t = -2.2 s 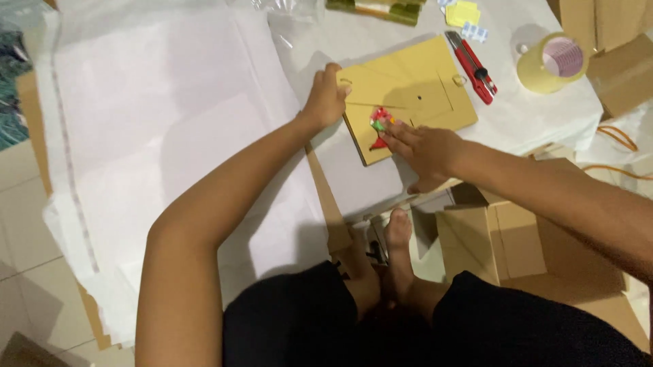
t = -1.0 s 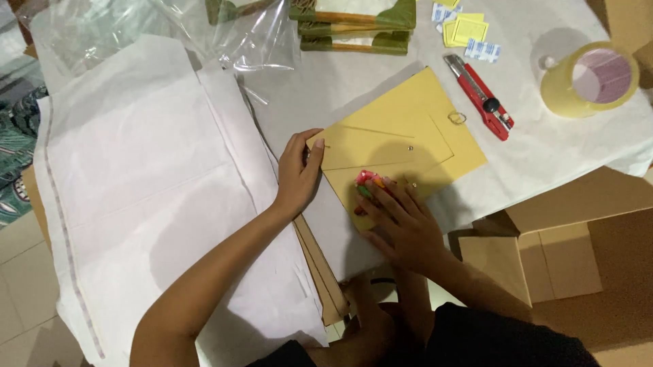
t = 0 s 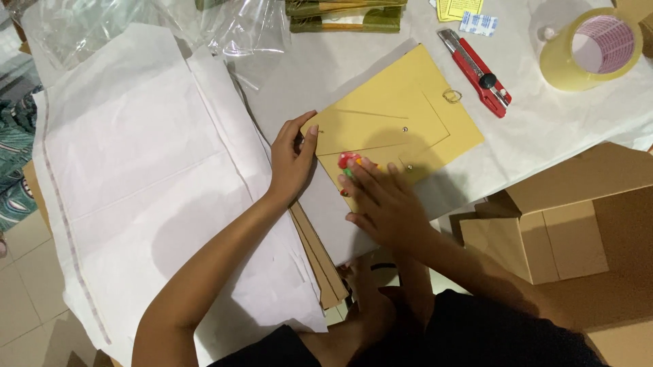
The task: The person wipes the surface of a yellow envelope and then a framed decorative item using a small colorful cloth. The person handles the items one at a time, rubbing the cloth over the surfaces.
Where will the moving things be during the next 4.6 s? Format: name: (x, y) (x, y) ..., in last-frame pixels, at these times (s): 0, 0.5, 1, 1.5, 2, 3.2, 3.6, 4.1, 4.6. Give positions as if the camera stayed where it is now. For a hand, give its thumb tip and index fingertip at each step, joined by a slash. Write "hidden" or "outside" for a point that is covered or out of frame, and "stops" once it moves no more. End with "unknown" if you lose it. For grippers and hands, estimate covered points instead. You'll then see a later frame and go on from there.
small colorful red cloth: (351, 167) (400, 144) (378, 163) (442, 137) (416, 85) (439, 86) (449, 116) (416, 107) (374, 85)
right hand: (343, 218)/(339, 179) (395, 177)/(395, 148) (368, 198)/(366, 172) (448, 153)/(441, 133) (420, 98)/(414, 83) (449, 91)/(442, 81) (459, 126)/(450, 116) (422, 116)/(419, 97) (369, 110)/(368, 71)

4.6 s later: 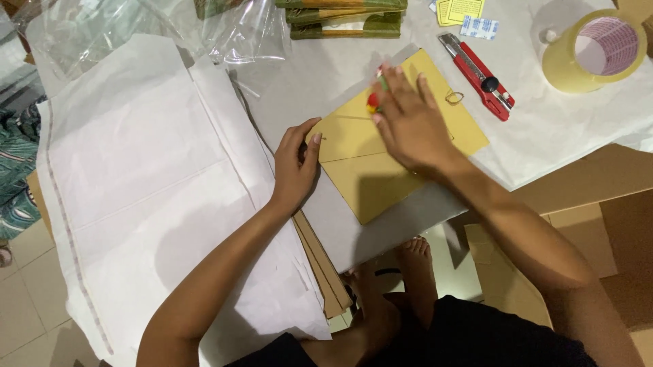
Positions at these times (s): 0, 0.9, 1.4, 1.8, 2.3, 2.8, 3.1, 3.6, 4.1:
small colorful red cloth: (377, 92) (374, 97) (331, 111) (351, 112) (382, 120) (349, 128) (368, 138) (372, 151) (338, 144)
left hand: (318, 136)/(320, 120) (314, 134)/(318, 117) (307, 135)/(318, 114) (306, 135)/(317, 115) (307, 136)/(318, 117) (308, 136)/(319, 118) (307, 136)/(317, 118) stops
right hand: (373, 117)/(372, 78) (365, 125)/(369, 84) (331, 140)/(323, 104) (354, 142)/(344, 112) (376, 164)/(365, 134) (350, 158)/(329, 148) (379, 160)/(360, 152) (380, 160)/(370, 152) (327, 187)/(316, 160)

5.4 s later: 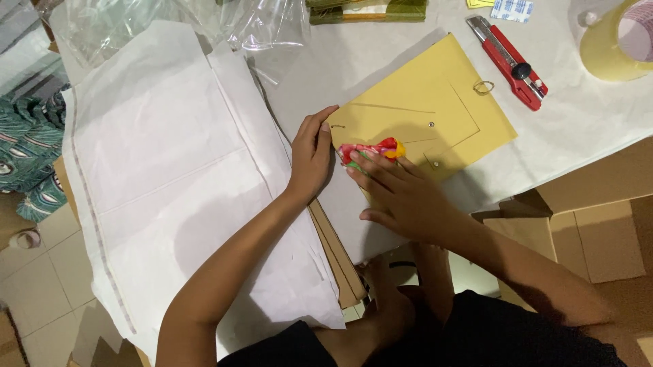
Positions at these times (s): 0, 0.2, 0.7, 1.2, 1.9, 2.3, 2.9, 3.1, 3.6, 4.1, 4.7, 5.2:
small colorful red cloth: (370, 152) (391, 159) (401, 161) (359, 146) (418, 153) (372, 139) (429, 118) (460, 117) (419, 89) (454, 46) (381, 88) (429, 78)
right hand: (358, 218)/(348, 172) (377, 227)/(368, 180) (385, 234)/(377, 183) (340, 211)/(329, 164) (394, 221)/(393, 172) (356, 204)/(348, 158) (395, 176)/(398, 129) (421, 172)/(429, 126) (390, 153)/(392, 107) (415, 97)/(423, 51) (361, 146)/(352, 105) (419, 121)/(404, 96)

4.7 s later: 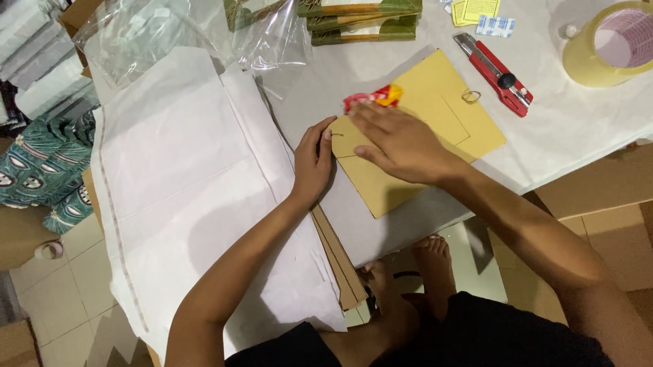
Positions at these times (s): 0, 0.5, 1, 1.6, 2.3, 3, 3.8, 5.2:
small colorful red cloth: (373, 99) (419, 89) (405, 173) (461, 136) (485, 173) (508, 207) (462, 195) (441, 208)
green-cornered picture frame with yellow back: (414, 133) (414, 133) (414, 132) (409, 112) (415, 165) (421, 151) (163, 171) (157, 183)
left hand: (326, 130)/(334, 114) (324, 129)/(333, 114) (324, 130)/(333, 115) (326, 141)/(327, 120) (375, 252)/(385, 246) (311, 202)/(298, 161) (156, 215)/(165, 203) (271, 245)/(262, 226)
right hand: (356, 152)/(349, 116) (412, 129)/(396, 106) (418, 199)/(396, 194) (475, 165)/(464, 135) (478, 194)/(472, 179) (512, 167)/(495, 169) (467, 157)/(447, 171) (419, 185)/(420, 205)

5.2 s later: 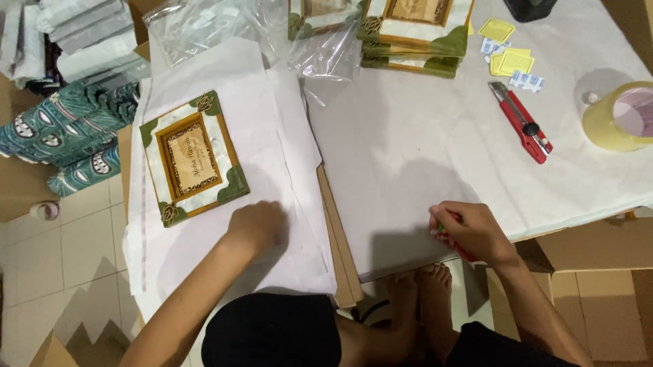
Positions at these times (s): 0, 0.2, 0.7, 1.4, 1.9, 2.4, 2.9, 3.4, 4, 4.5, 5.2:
small colorful red cloth: (449, 234) (436, 227) (440, 218) (438, 223) (479, 187) (434, 170) (423, 222) (421, 202) (413, 205) (419, 192) (437, 171)
green-cornered picture frame: (418, 12) (418, 12) outside (404, 105) (403, 164) (402, 164) stops
left hand: (280, 241)/(274, 222) (358, 175)/(352, 162) (419, 68)/(432, 32) (392, 159)/(394, 151) (395, 226)/(402, 221) (391, 228)/(405, 223) (390, 229)/(400, 224) (389, 227)/(401, 220) (385, 227)/(395, 223) (383, 227)/(397, 222) (384, 225)/(397, 218)
right hand: (432, 209)/(430, 229) (422, 189)/(436, 211) (432, 187)/(443, 207) (431, 187)/(440, 207) (510, 158)/(503, 158) (437, 184)/(435, 164) (418, 223)/(421, 209) (414, 212)/(414, 201) (418, 201)/(405, 199) (419, 195)/(414, 192) (433, 172)/(434, 173)

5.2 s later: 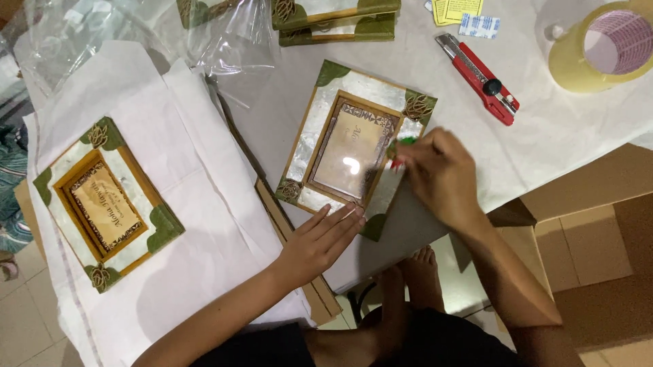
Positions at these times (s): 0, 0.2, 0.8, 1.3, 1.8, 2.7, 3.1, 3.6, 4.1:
small colorful red cloth: (401, 153) (380, 193) (387, 171) (409, 124) (370, 212) (404, 125) (370, 212) (379, 186) (407, 124)
right hand: (396, 155)/(398, 156) (383, 192)/(379, 201) (392, 169)/(386, 170) (411, 126)/(409, 122) (379, 209)/(369, 209) (406, 126)/(404, 122) (371, 219)/(368, 211) (380, 187)/(376, 185) (405, 121)/(404, 114)

